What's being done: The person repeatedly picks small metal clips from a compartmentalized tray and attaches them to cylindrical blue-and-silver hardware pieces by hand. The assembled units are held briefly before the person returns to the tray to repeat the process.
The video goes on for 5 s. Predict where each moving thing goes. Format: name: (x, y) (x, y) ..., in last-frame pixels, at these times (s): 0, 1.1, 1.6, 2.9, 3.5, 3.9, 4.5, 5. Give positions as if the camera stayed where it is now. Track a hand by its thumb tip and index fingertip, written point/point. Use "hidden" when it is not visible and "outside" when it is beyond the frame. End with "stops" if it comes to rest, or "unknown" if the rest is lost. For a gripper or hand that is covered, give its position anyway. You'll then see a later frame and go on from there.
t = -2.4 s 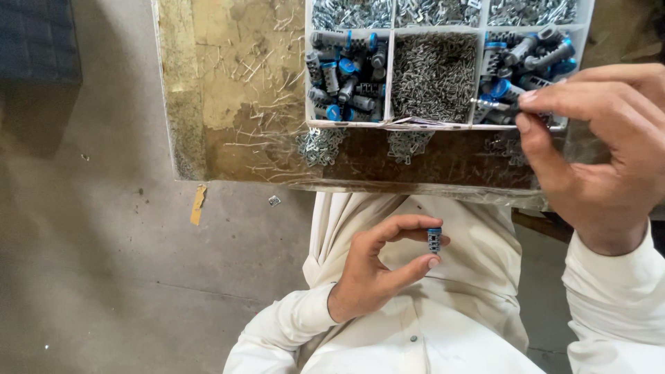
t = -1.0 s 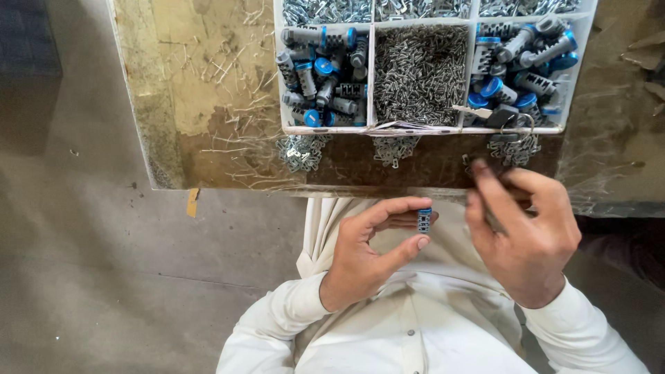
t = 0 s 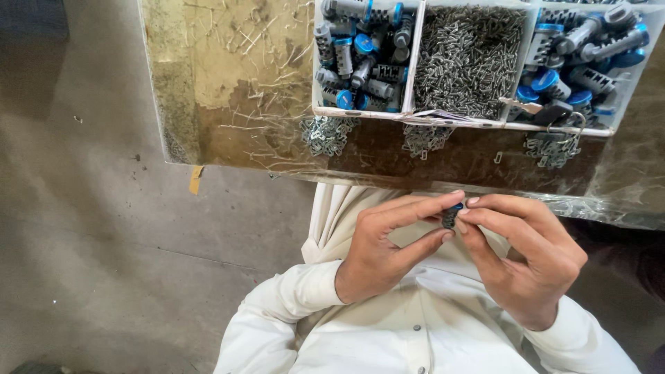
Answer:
grey lock cylinder with blue cap: (450, 216) (447, 210) (447, 211) (344, 185) (352, 187) (361, 191) (419, 206) (424, 209)
small flat metal clip: hidden hidden hidden hidden hidden (386, 193) (429, 208) hidden
left hand: (446, 239)/(456, 193) (444, 233)/(449, 188) (443, 234)/(450, 188) (352, 206)/(339, 166) (358, 207)/(348, 166) (369, 213)/(359, 169) (416, 229)/(417, 182) (424, 234)/(424, 187)
right hand: (463, 219)/(472, 207) (471, 213)/(480, 201) (457, 215)/(468, 203) (386, 171)/(371, 143) (373, 176)/(363, 150) (396, 198)/(398, 184) (435, 215)/(443, 204) (498, 196)/(497, 177)

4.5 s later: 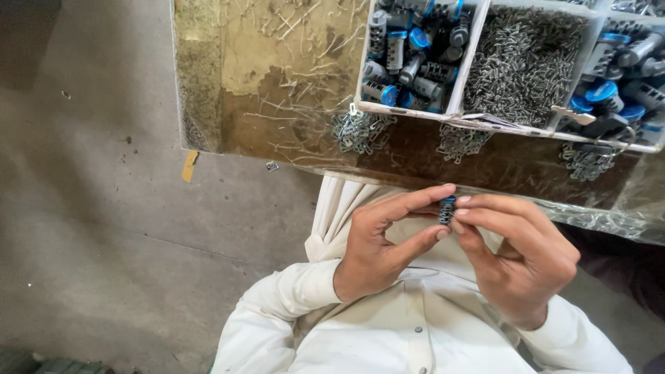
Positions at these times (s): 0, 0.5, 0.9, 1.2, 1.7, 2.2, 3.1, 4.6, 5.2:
grey lock cylinder with blue cap: (446, 210) (449, 213) (461, 216) (463, 216) (463, 215) (457, 217) (417, 201) (460, 215) (469, 220)
small flat metal clip: hidden hidden hidden hidden (476, 224) (461, 216) hidden hidden hidden
left hand: (441, 233)/(446, 185) (448, 238)/(451, 191) (458, 241)/(462, 194) (461, 241)/(465, 195) (458, 240)/(464, 195) (452, 241)/(459, 194) (417, 226)/(413, 178) (456, 241)/(462, 194) (460, 242)/(470, 195)
right hand: (460, 220)/(470, 209) (524, 204)/(528, 186) (550, 197)/(557, 178) (526, 201)/(543, 184) (482, 228)/(494, 217) (468, 223)/(477, 209) (436, 209)/(440, 193) (515, 209)/(530, 201) (489, 225)/(497, 207)

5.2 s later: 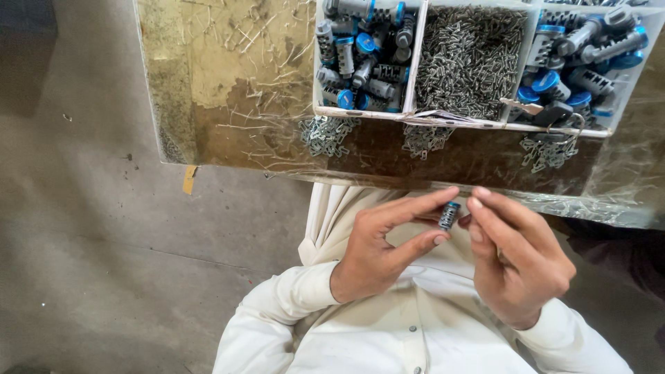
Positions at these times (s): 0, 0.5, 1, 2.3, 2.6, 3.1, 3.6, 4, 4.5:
grey lock cylinder with blue cap: (449, 216) (438, 228) (418, 224) (420, 266) hidden hidden hidden hidden hidden
black-headed keys on a ring: (550, 114) (550, 114) (528, 222) (453, 260) hidden hidden hidden hidden hidden
grey lock cylinder with blue cap: (364, 73) (364, 73) (364, 73) (364, 73) (364, 73) (372, 166) (421, 200) (493, 50) (479, 55)
left hand: (441, 239)/(448, 191) (432, 244)/(432, 220) (417, 237)/(417, 215) (361, 224)/(352, 170) (374, 204)/(383, 179) (370, 207)/(368, 170) (415, 222)/(414, 178) (472, 100)/(489, 34) (462, 80)/(489, 16)
right hand: (468, 220)/(474, 201) (476, 204)/(493, 182) (539, 214)/(529, 195) (445, 278)/(432, 251) (431, 140)/(442, 113) (392, 173)/(397, 152) (431, 214)/(438, 189) (512, 92)/(530, 61) (490, 90)/(510, 73)

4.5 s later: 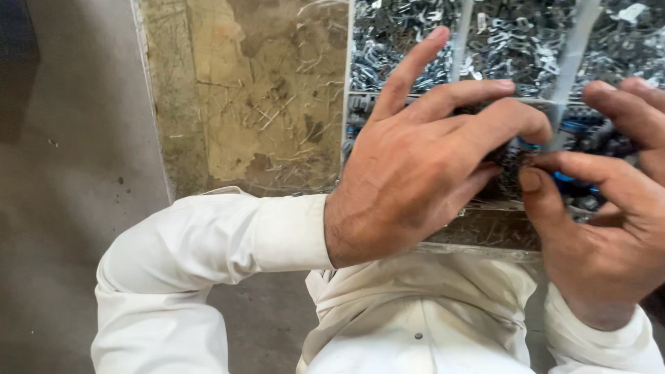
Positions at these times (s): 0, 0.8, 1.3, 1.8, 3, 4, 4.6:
grey lock cylinder with blue cap: (516, 154) (515, 162) (523, 164) (521, 167) (525, 169) (521, 164) (523, 177)
left hand: (493, 168)/(535, 127) (503, 179)/(547, 131) (509, 178)/(550, 138) (509, 175)/(556, 140) (504, 167)/(549, 146) (514, 177)/(550, 140) (522, 191)/(552, 141)
right hand: (519, 172)/(541, 157) (513, 175)/(539, 169) (523, 181)/(546, 170) (528, 182)/(548, 176) (532, 192)/(548, 185) (521, 194)/(544, 179) (556, 194)/(562, 188)

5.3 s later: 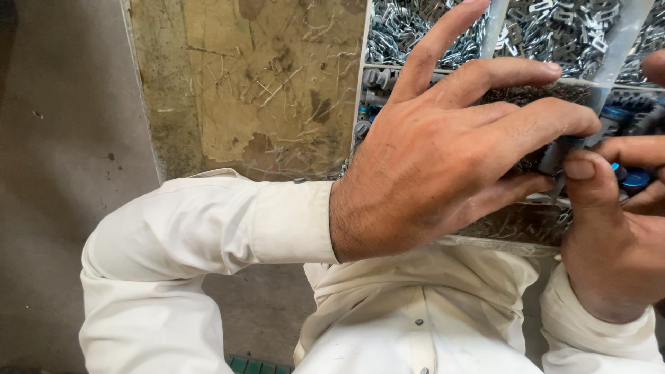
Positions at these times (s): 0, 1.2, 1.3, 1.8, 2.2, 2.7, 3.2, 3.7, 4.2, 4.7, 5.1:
grey lock cylinder with blue cap: (556, 156) (560, 138) (558, 138) (566, 145) (573, 157) (587, 158) (602, 158) outside (483, 318) (484, 314) (474, 309)
left hand: (556, 181)/(595, 118) (542, 160)/(603, 101) (539, 161)/(598, 102) (534, 161)/(593, 113) (536, 160)/(596, 129) (534, 148)/(600, 132) (575, 173)/(658, 126) outside (482, 340)/(487, 298) (481, 338)/(488, 297) (471, 331)/(479, 289)
right hand: (578, 174)/(584, 172) (540, 176)/(569, 155) (551, 171)/(572, 153) (582, 172)/(587, 162) (563, 178)/(581, 169) (559, 170)/(582, 167) (597, 168)/(617, 146) outside outside unknown

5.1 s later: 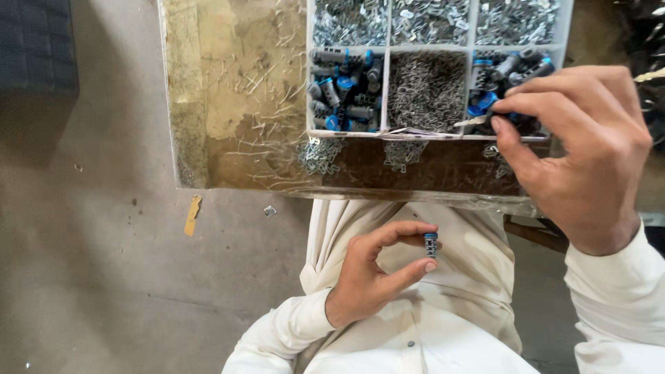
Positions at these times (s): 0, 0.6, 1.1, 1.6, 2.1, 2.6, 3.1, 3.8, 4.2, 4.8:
grey lock cylinder with blue cap: (430, 245) (362, 215) (346, 209) (392, 217) (407, 223) (416, 225) (426, 225) (433, 224) (428, 223) (346, 215)
left hand: (431, 265)/(431, 228) (367, 233)/(358, 199) (353, 225)/(340, 193) (393, 238)/(386, 199) (408, 244)/(406, 204) (415, 247)/(415, 205) (426, 246)/(425, 208) (431, 245)/(431, 205) (426, 244)/(427, 203) (356, 234)/(344, 197)
right hand: (501, 117)/(508, 105) (395, 218)/(383, 203) (370, 201)/(367, 188) (408, 222)/(413, 209) (416, 225)/(423, 216) (431, 221)/(434, 212) (482, 196)/(487, 182) (444, 226)/(455, 216) (437, 225)/(444, 216) (387, 223)/(369, 206)

